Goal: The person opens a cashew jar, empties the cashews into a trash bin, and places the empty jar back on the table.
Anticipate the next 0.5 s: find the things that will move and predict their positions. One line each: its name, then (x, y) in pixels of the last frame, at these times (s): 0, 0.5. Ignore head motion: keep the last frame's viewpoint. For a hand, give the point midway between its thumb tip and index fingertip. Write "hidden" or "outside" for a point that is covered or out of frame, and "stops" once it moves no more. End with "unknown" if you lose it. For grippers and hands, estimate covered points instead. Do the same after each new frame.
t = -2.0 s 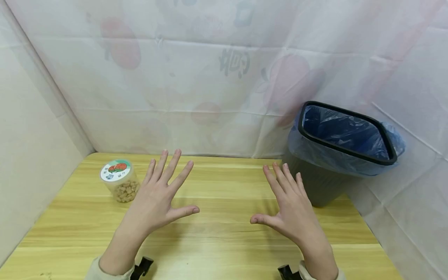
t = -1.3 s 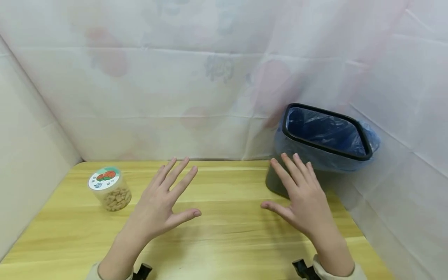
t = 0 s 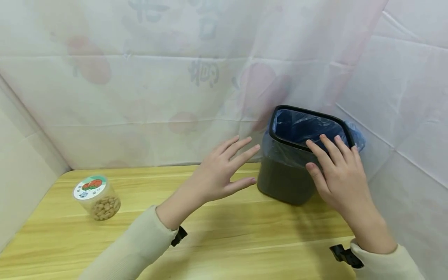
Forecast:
left hand: (265, 165) (283, 160)

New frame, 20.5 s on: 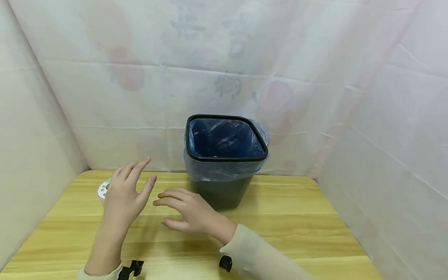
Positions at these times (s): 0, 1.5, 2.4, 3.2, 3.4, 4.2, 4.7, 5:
clear cashew jar with printed lid: (106, 194) (122, 197) (143, 203) (193, 223) (198, 224) (222, 213) (223, 219) (223, 219)

